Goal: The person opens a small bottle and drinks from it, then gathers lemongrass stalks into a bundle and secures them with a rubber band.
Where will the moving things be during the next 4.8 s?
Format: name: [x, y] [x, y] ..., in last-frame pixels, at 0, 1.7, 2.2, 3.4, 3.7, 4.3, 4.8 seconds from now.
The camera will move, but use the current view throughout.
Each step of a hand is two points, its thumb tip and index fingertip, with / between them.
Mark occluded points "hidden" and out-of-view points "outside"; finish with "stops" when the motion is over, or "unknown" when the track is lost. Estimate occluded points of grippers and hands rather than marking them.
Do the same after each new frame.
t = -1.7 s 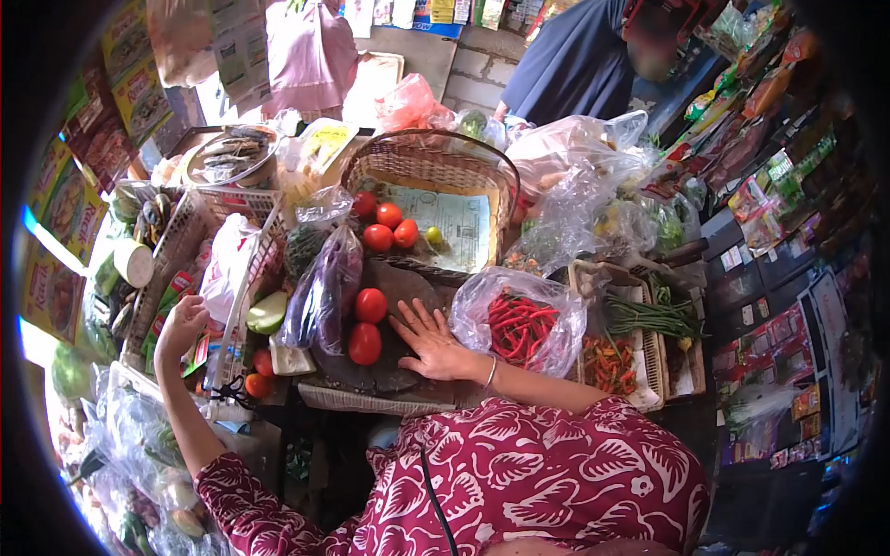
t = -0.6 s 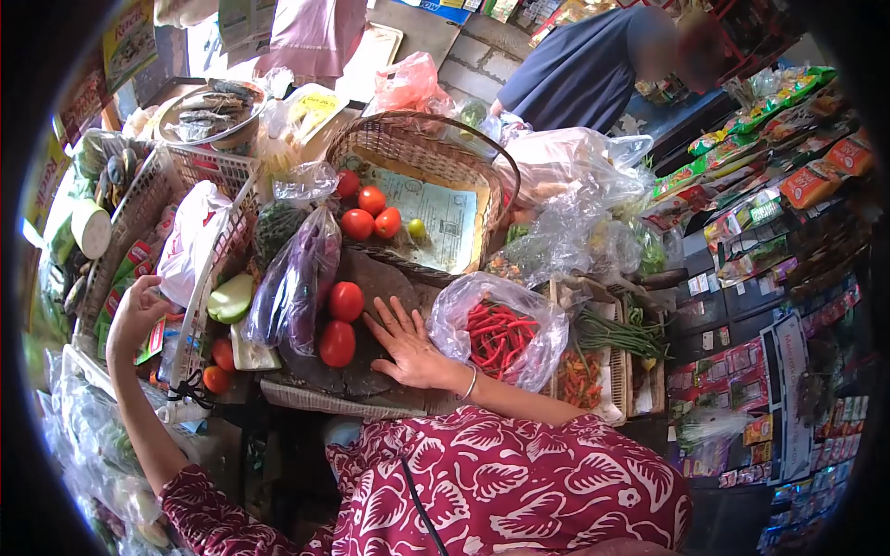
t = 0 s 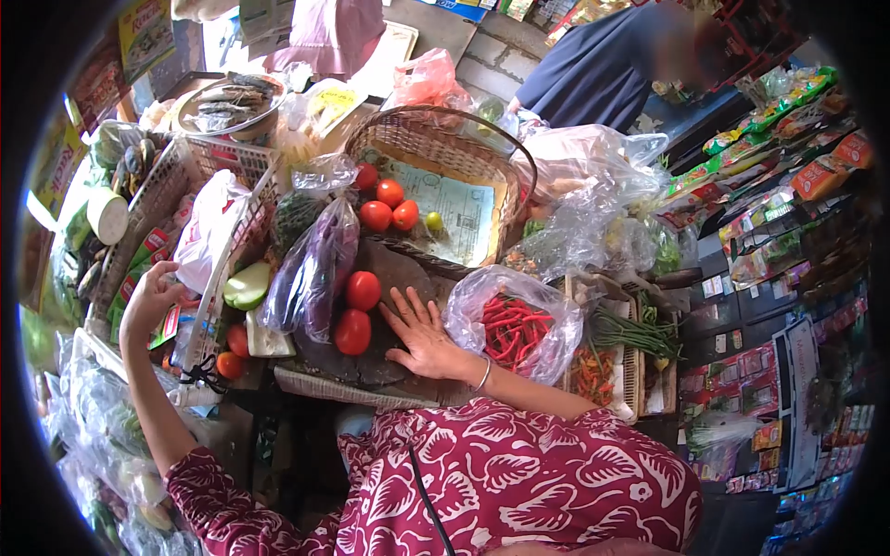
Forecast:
left hand: [179, 285]/[178, 265] [178, 284]/[176, 265] [179, 284]/[177, 265] [179, 285]/[176, 263] [179, 285]/[178, 262] [176, 283]/[173, 263] [188, 255]/[181, 241]

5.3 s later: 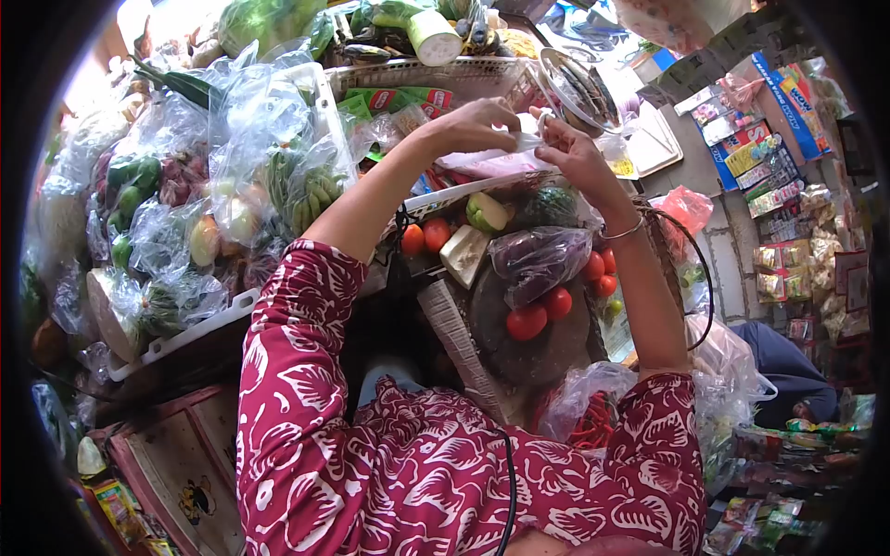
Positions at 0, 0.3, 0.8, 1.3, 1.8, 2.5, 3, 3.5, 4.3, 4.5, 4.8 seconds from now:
white plastic bag: [501, 156] [505, 159] [510, 147] [493, 156] [499, 149] [487, 168] [488, 171] [486, 166] [490, 172] [499, 170] [518, 167]
small drink bottle: hidden hidden hidden hidden hidden [527, 165] [528, 165] [542, 158] [561, 149] [565, 147] [595, 161]
red plastic wrapper: hidden hidden hidden [510, 146] [525, 144] [521, 141] [522, 144] [521, 151] [572, 133] [583, 130] [611, 152]
left hand: [511, 146]/[512, 137] [527, 154]/[514, 154] [505, 107]/[515, 104] [510, 126]/[531, 121] [514, 112]/[526, 97] [504, 149]/[510, 127] [503, 149]/[512, 134] [509, 142]/[501, 122] [516, 155]/[510, 127] [516, 160]/[512, 127] [521, 163]/[535, 134]
right hand: [537, 147]/[528, 115] [543, 151]/[543, 140] [582, 150]/[583, 138] [512, 155]/[508, 138] [523, 153]/[523, 143] [526, 135]/[527, 128] [519, 149]/[518, 134] [530, 148]/[530, 131] [530, 125]/[529, 118] [596, 123]/[583, 120] [624, 153]/[616, 142]

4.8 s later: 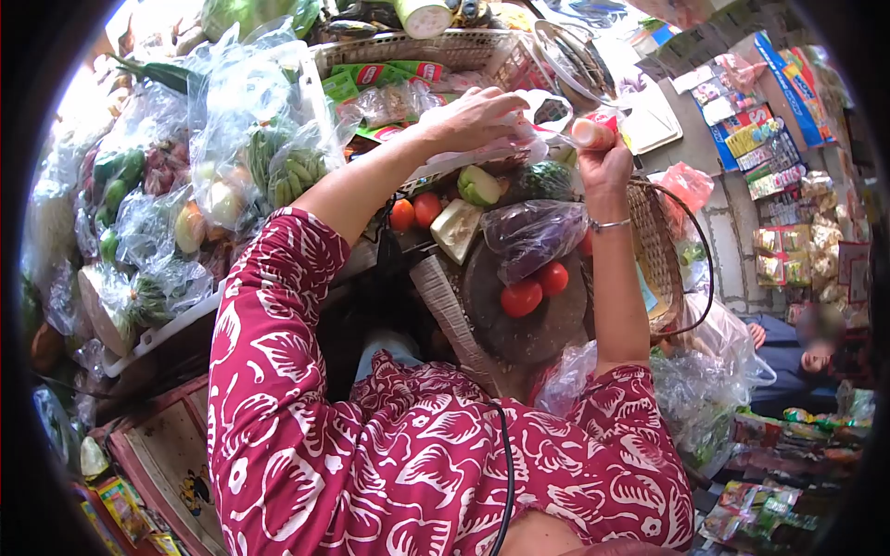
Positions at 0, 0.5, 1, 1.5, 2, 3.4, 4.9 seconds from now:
white plastic bag: [512, 139] [521, 127] [489, 124] stops
small drink bottle: [591, 133] [615, 201] [617, 254] [519, 326] [297, 388] [259, 362] [356, 370]
red plastic wrapper: [608, 124] [626, 178] [642, 239] [555, 312] [279, 377] [340, 365] hidden
red foil bottle lid: hidden hidden hidden hidden hidden [254, 334] [361, 378]
left hand: [514, 134]/[528, 104] [530, 149]/[527, 106] [520, 153]/[521, 123] [497, 362]/[511, 304] [296, 410]/[305, 356] [274, 392]/[247, 342] [379, 384]/[362, 353]
right hand: [621, 126]/[613, 114] [642, 197]/[637, 175] [633, 257]/[650, 229] [532, 328]/[564, 282] [319, 402]/[267, 350] [365, 349]/[324, 335] [373, 403]/[374, 380]

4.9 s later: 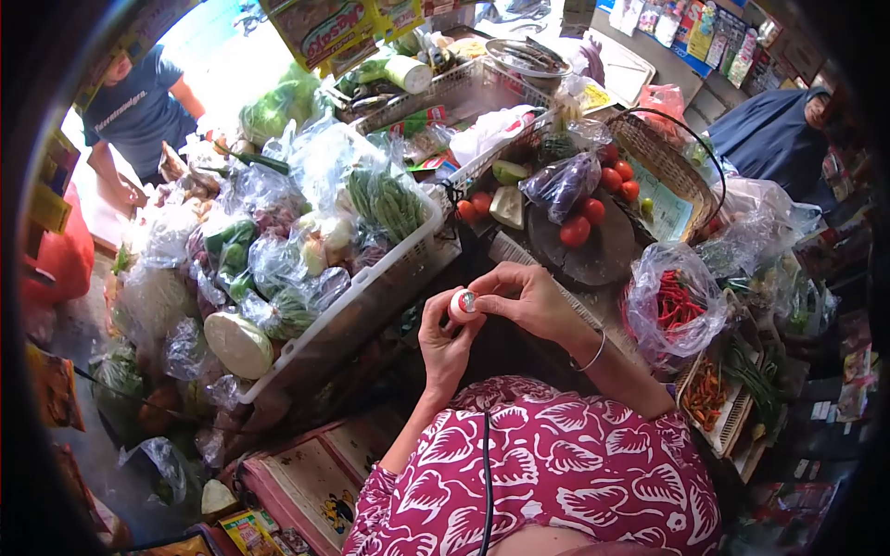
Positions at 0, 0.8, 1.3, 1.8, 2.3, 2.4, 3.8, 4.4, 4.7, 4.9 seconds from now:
small drink bottle: [462, 307] [515, 315] [505, 316] [488, 342] [500, 338] [503, 337] [637, 322] [658, 299] [644, 297] [634, 283]
red foil bottle lid: [466, 300] [522, 310] [508, 303] [491, 328] [500, 331] [505, 330] hidden hidden hidden hidden
left hand: [482, 314]/[462, 291] [531, 327]/[523, 303] [499, 332]/[510, 284] [483, 358]/[498, 307] [494, 356]/[506, 307] [498, 356]/[510, 307] [639, 336]/[651, 294] [658, 311]/[673, 276] [642, 305]/[663, 275] [632, 291]/[653, 261]
right hand: [476, 298]/[473, 288] [539, 303]/[544, 297] [524, 310]/[517, 302] [502, 329]/[501, 325] [506, 323]/[506, 318] [508, 319]/[510, 313] [668, 304]/[664, 300] [690, 343]/[681, 339] [632, 321]/[658, 296] [615, 302]/[642, 277]

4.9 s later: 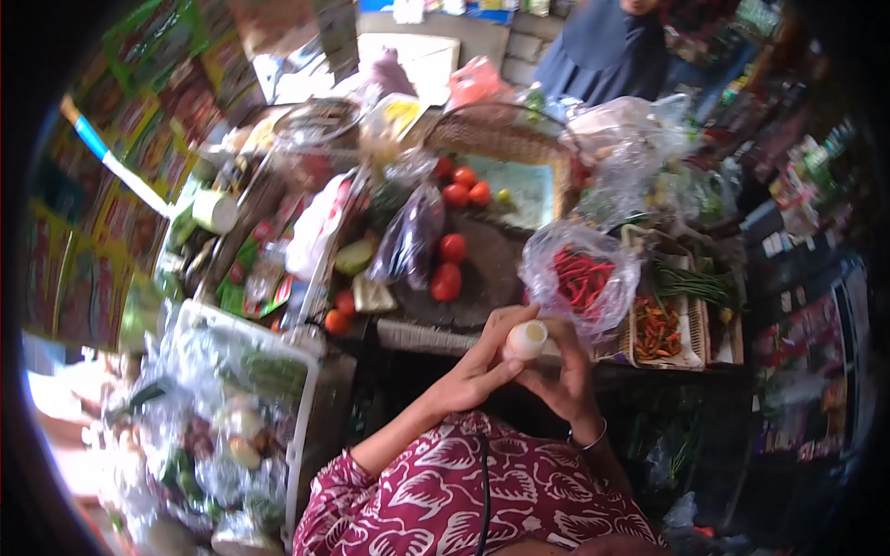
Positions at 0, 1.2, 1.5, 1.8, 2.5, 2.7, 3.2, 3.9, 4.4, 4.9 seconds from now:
small drink bottle: [524, 342] outside outside hidden hidden outside [142, 525] [146, 512] [153, 512] [159, 524]
clear bag of white noodles: hidden [132, 512] [132, 512] [132, 512] [132, 512] [132, 512] [132, 512] [132, 512] [132, 512] [115, 501]
left hand: [526, 362]/[534, 303] outside [88, 481]/[87, 476] [104, 433]/[105, 435] [122, 437]/[123, 443] [101, 463]/[104, 461] [116, 447]/[117, 446] [118, 534]/[119, 534] [99, 449]/[100, 442] [107, 452]/[111, 447]
right hand: [515, 369]/[530, 326] outside outside unknown

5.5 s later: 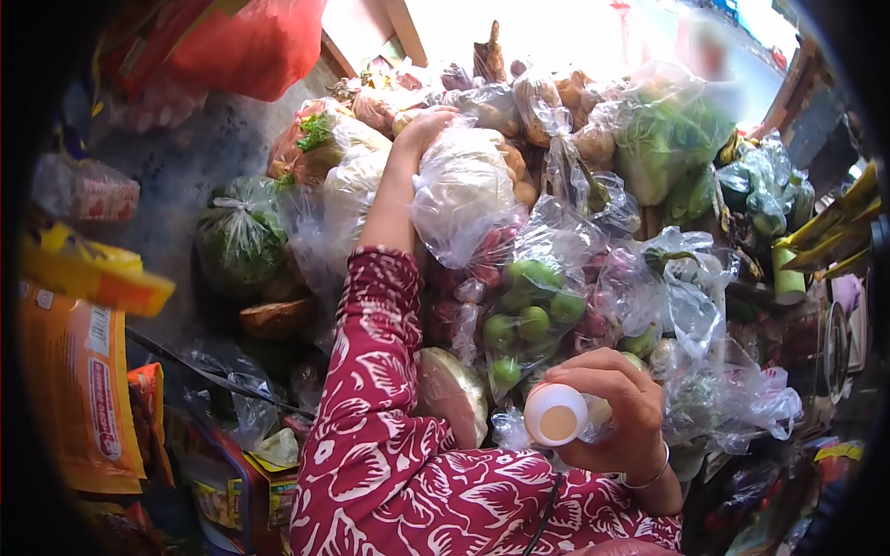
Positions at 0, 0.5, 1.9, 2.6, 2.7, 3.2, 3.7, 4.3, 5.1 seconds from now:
small drink bottle: [558, 413] [570, 387] [550, 392] [536, 395] [537, 393] [550, 380] [583, 365] [591, 341] [590, 333]
small clear bag of produce: hidden [408, 124] [408, 124] [409, 122] [413, 119] [438, 74] [550, 94] [560, 83] [571, 86]
left hand: [457, 112]/[458, 116] [510, 128]/[526, 125] [451, 144]/[451, 150] [442, 137]/[440, 137] [426, 115]/[434, 120] [432, 48]/[438, 51] [547, 62]/[554, 82] [552, 74]/[542, 59] [539, 56]/[524, 48]
right hand: [546, 427]/[557, 369] [555, 399]/[570, 346] [539, 397]/[542, 349] [531, 405]/[530, 360] [531, 402]/[531, 356] [542, 392]/[547, 340] [571, 383]/[586, 321] [582, 361]/[596, 297] [580, 352]/[595, 289]

